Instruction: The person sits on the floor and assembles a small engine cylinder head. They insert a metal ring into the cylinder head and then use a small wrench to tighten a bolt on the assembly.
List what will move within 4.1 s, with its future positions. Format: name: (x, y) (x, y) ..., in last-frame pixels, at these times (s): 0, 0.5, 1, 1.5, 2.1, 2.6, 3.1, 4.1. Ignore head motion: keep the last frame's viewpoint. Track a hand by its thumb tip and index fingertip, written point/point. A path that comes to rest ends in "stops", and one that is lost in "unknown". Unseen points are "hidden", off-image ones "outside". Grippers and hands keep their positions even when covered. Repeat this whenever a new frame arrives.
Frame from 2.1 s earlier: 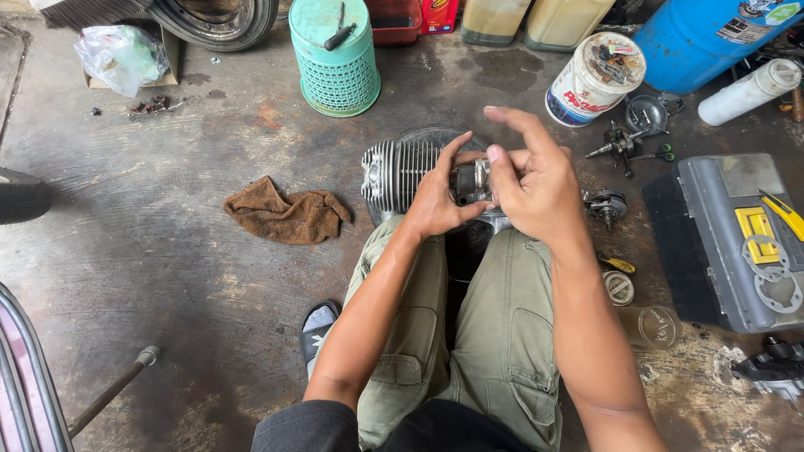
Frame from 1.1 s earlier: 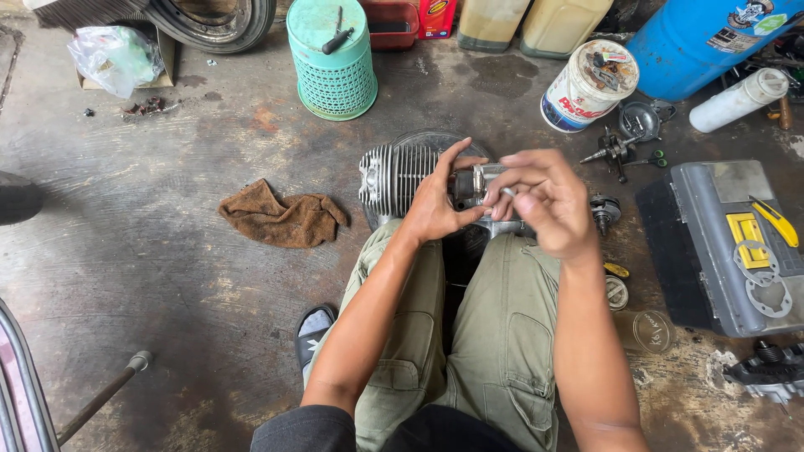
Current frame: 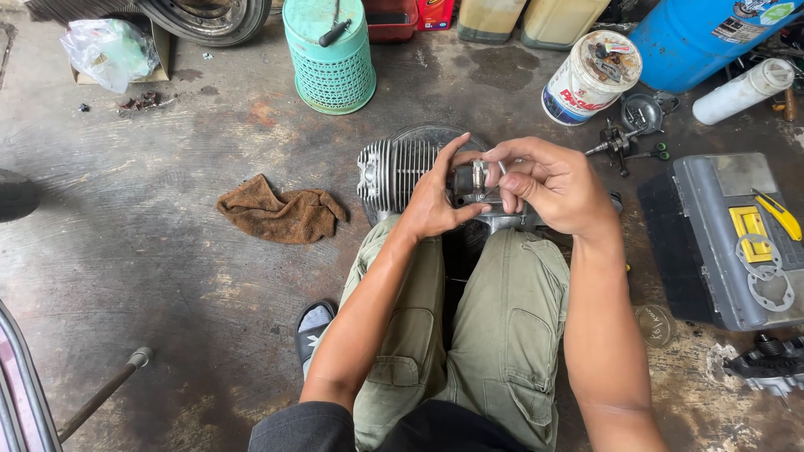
L-shaped silver hex key: (502, 169) (512, 181) (558, 195) (592, 244) (578, 212) (551, 186) (546, 151) (557, 162)
left hand: (485, 211)/(467, 134) (486, 210)/(468, 134) (487, 210)/(469, 135) (487, 210)/(467, 141) (491, 210)/(464, 149) (489, 209)/(472, 144) (488, 212)/(475, 148) (487, 227)/(475, 164)
right hand: (505, 174)/(494, 155) (491, 176)/(524, 198) (537, 199)/(542, 210) (515, 224)/(489, 195) (554, 212)/(572, 180) (618, 173)/(585, 147) (600, 118)/(572, 121) (549, 175)/(546, 135)

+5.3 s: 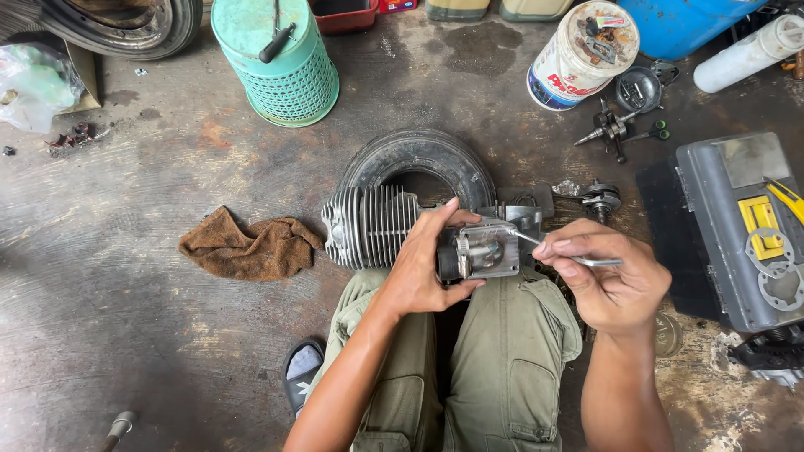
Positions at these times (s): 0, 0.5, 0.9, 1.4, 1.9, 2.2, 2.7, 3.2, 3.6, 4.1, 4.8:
left hand: (479, 286)/(459, 199) (478, 277)/(448, 200) (478, 276)/(443, 197) (477, 277)/(446, 194) (478, 276)/(445, 196) (477, 278)/(446, 198) stops
right hand: (557, 264)/(568, 250) (556, 259)/(570, 249) (542, 265)/(571, 253) (547, 256)/(563, 247) (535, 256)/(557, 250) (542, 255)/(545, 238) (541, 247)/(540, 243) (519, 250)/(538, 250) (531, 250)/(532, 240) (521, 250)/(535, 252) (522, 245)/(533, 244)

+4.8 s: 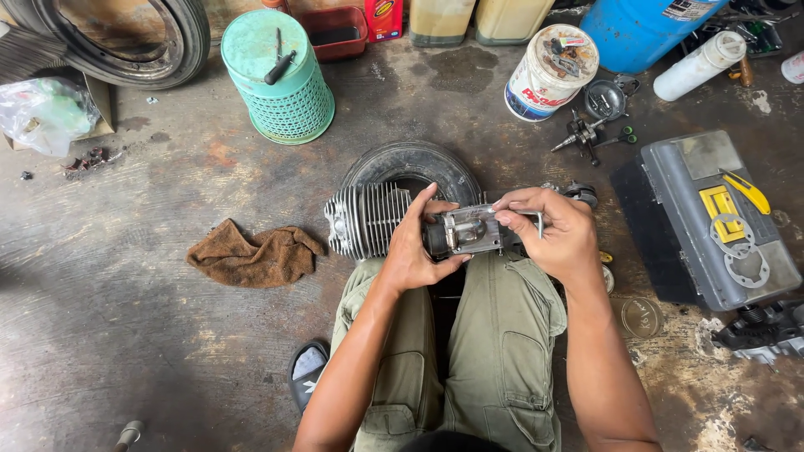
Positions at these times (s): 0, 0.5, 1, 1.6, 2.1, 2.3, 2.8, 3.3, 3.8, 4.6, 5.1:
finned metal engine with intake manifold: (436, 230) (439, 230) (432, 219) (441, 225) (446, 223) (456, 214) (445, 215) (440, 215) stops
L-shaped silver hex key: (528, 215) (525, 209) (495, 202) (507, 203) (508, 201) (509, 200) (510, 198) (525, 186) (525, 191) (522, 187) (509, 193)
left hand: (467, 258)/(434, 185) (470, 258)/(438, 182) (461, 248)/(432, 172) (461, 252)/(442, 174) (474, 243)/(459, 182) (481, 233)/(474, 174) (473, 238)/(447, 168) (471, 238)/(434, 162) stops
right hand: (501, 212)/(509, 210) (511, 204)/(508, 200) (502, 195)/(496, 173) (518, 194)/(501, 182) (512, 197)/(508, 185) (510, 190)/(510, 180) (525, 161)/(513, 154) (521, 177)/(547, 172) (522, 174)/(548, 194) (536, 195)/(516, 167) (507, 195)/(521, 182)

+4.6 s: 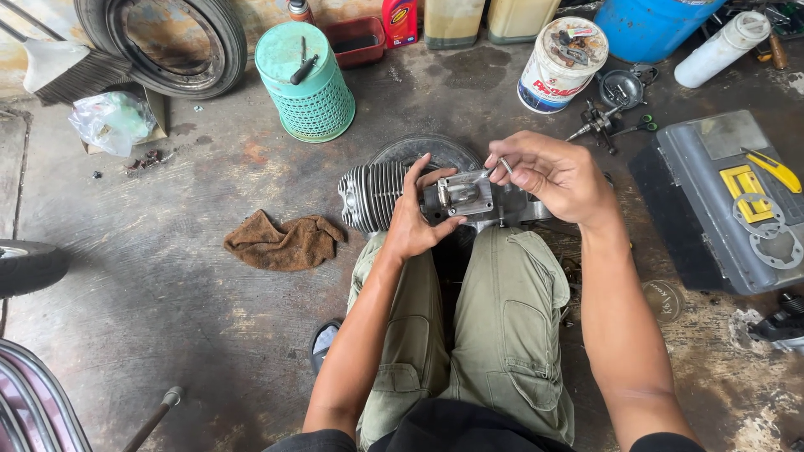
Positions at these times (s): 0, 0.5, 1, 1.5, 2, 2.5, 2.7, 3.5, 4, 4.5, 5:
L-shaped silver hex key: (501, 164) (490, 172) (485, 168) (482, 173) (494, 165) (465, 198) (461, 199) (465, 190) (472, 204) (455, 201) (469, 213)
right hand: (513, 171)/(495, 147) (488, 172)/(501, 161) (484, 145)/(507, 159) (495, 133)/(508, 161) (514, 139)/(512, 148) (473, 171)/(475, 179) (464, 178)/(471, 186) (462, 198)/(460, 177) (457, 225)/(464, 181) (446, 185)/(449, 161) (450, 211)/(490, 219)

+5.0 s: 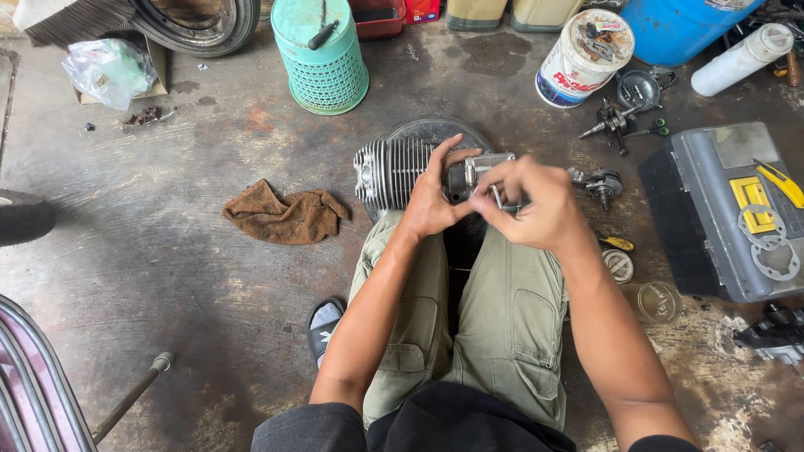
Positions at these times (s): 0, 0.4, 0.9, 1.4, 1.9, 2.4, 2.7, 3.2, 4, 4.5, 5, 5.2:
finned metal engine with intake manifold: (456, 180) (456, 178) (456, 178) (454, 177) (457, 176) (457, 178) (456, 178) (454, 178) (460, 172) (459, 153) (455, 145) (453, 145)
L-shaped silver hex key: (496, 197) (501, 194) (508, 190) (511, 184) (491, 165) (501, 168) (501, 173) (502, 175) (457, 114) (542, 100) (504, 136) (502, 133)
left hand: (484, 204)/(460, 137) (483, 203)/(460, 137) (485, 204)/(461, 135) (486, 204)/(461, 134) (484, 204)/(460, 134) (487, 203)/(462, 134) (487, 204)/(462, 135) (485, 203)/(461, 136) (467, 160)/(442, 109) (421, 73)/(435, 69) (440, 113)/(420, 57) (457, 109)/(418, 58)
right hand: (476, 194)/(518, 205) (484, 160)/(480, 154) (481, 182)/(529, 206) (472, 204)/(492, 192) (491, 169)/(476, 154) (486, 191)/(483, 154) (482, 194)/(497, 167) (482, 186)/(505, 172) (459, 86)/(460, 89) (527, 96)/(520, 99) (490, 138)/(488, 119) (491, 132)/(491, 120)

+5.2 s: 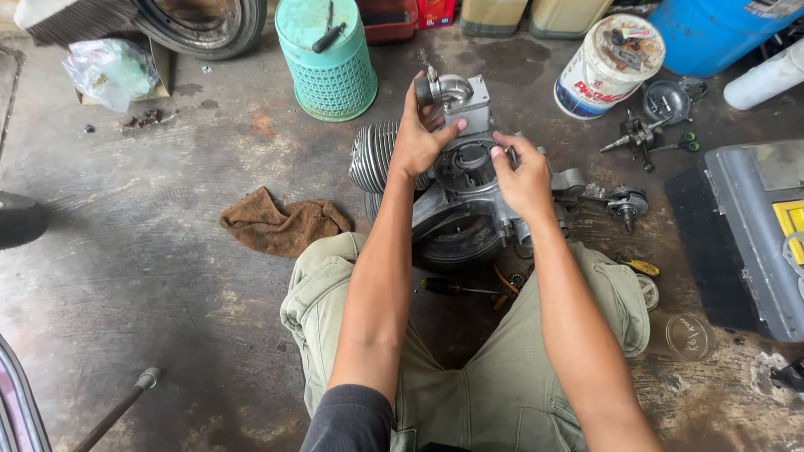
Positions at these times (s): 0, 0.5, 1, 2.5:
finned metal engine with intake manifold: (457, 164) (461, 164) (460, 166) (463, 181)
L-shaped silver hex key: (509, 153) (512, 154) (510, 154) (525, 177)
left hand: (462, 127)/(423, 74) (458, 123)/(428, 73) (420, 85)/(439, 88) (478, 133)/(456, 140)
right hand: (498, 153)/(497, 139) (499, 153)/(499, 139) (499, 158)/(499, 143) (510, 188)/(517, 167)

